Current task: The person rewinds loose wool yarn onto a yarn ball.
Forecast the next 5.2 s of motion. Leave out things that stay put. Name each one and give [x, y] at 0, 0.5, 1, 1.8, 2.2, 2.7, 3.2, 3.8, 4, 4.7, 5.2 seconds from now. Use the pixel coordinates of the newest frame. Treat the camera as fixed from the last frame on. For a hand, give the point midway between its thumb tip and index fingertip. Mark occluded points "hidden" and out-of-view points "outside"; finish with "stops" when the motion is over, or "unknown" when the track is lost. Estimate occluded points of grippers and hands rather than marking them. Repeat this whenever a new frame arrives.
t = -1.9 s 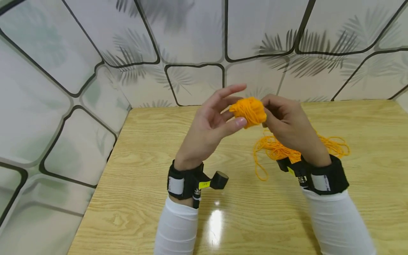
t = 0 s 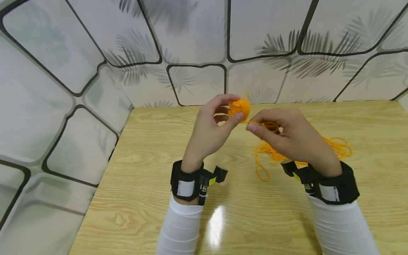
orange yarn ball: [239, 110] [236, 96] [252, 118] [237, 97] [259, 127] [246, 119] [243, 99] [254, 117] [244, 102] [245, 100] [262, 132]
loose orange yarn: [280, 154] [317, 144] [287, 150] [322, 146] [287, 150] [280, 152] [325, 146] [287, 151] [324, 146] [326, 144] [290, 149]
left hand: [242, 108] [233, 98] [245, 113] [237, 100] [253, 120] [248, 114] [238, 98] [247, 109] [240, 97] [242, 100] [258, 123]
right hand: [252, 129] [247, 132] [262, 115] [252, 132] [262, 114] [257, 126] [252, 133] [261, 114] [250, 128] [251, 125] [269, 111]

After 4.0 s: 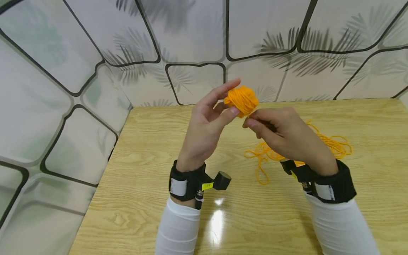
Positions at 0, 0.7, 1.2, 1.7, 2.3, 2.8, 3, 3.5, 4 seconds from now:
orange yarn ball: [242, 101] [243, 99] [261, 132] [232, 105] [232, 95] [253, 108] [239, 98] [248, 104] [255, 113]
loose orange yarn: [324, 145] [325, 143] [289, 149] [273, 156] [320, 144] [283, 152] [322, 145] [277, 154] [285, 151]
left hand: [238, 96] [240, 99] [256, 122] [236, 104] [232, 95] [246, 104] [239, 98] [244, 102] [249, 107]
right hand: [249, 127] [249, 124] [268, 111] [253, 134] [245, 132] [257, 116] [249, 133] [252, 124] [260, 114]

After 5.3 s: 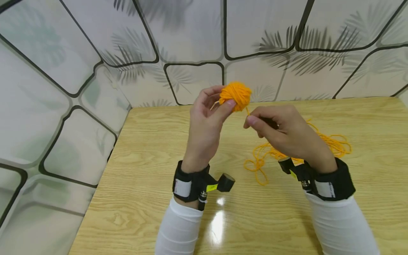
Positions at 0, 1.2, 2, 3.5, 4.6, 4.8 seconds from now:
orange yarn ball: [236, 96] [243, 101] [233, 107] [254, 120] [256, 99] [259, 104]
loose orange yarn: [323, 144] [281, 153] [277, 153] [283, 151] [278, 154] [279, 154]
left hand: [232, 97] [235, 102] [236, 108] [245, 112] [246, 93] [252, 100]
right hand: [252, 124] [254, 119] [254, 124] [258, 114] [254, 126] [254, 127]

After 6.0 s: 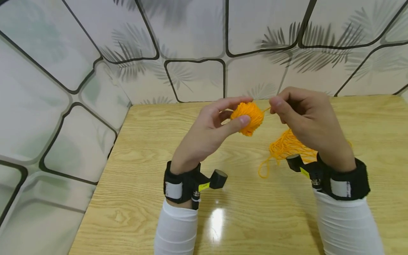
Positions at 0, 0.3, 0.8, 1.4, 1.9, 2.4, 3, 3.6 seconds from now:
orange yarn ball: [248, 118] [251, 121] [253, 123] [227, 109] [251, 124] [238, 100] [249, 130] [237, 106]
loose orange yarn: [290, 146] [287, 148] [286, 149] [290, 146] [290, 144] [277, 152] [282, 150] [276, 152]
left hand: [249, 110] [259, 120] [260, 121] [227, 102] [254, 121] [239, 96] [250, 125] [239, 101]
right hand: [272, 109] [265, 109] [265, 107] [278, 96] [279, 94] [252, 122] [254, 122] [252, 129]

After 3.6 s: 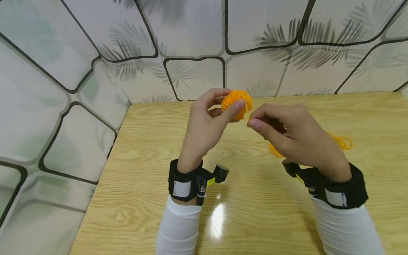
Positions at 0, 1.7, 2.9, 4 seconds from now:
orange yarn ball: [237, 105] [253, 108] [257, 104] [268, 120]
loose orange yarn: [276, 151] hidden [284, 146] [297, 142]
left hand: [239, 99] [247, 103] [257, 102] [266, 113]

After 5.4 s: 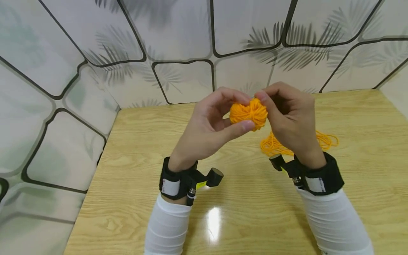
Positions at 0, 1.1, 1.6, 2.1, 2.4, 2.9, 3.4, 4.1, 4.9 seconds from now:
orange yarn ball: [249, 115] [237, 98] [261, 120] [266, 119] [268, 121] [251, 102] [229, 89] [263, 118] [255, 120]
loose orange yarn: [277, 145] [324, 139] [288, 141] [290, 141] [291, 142] [281, 145] [313, 136] [283, 144] [283, 142]
left hand: [249, 111] [242, 93] [267, 114] [273, 121] [275, 122] [250, 100] [229, 88] [255, 116] [255, 113]
right hand: [258, 99] [244, 130] [272, 108] unknown

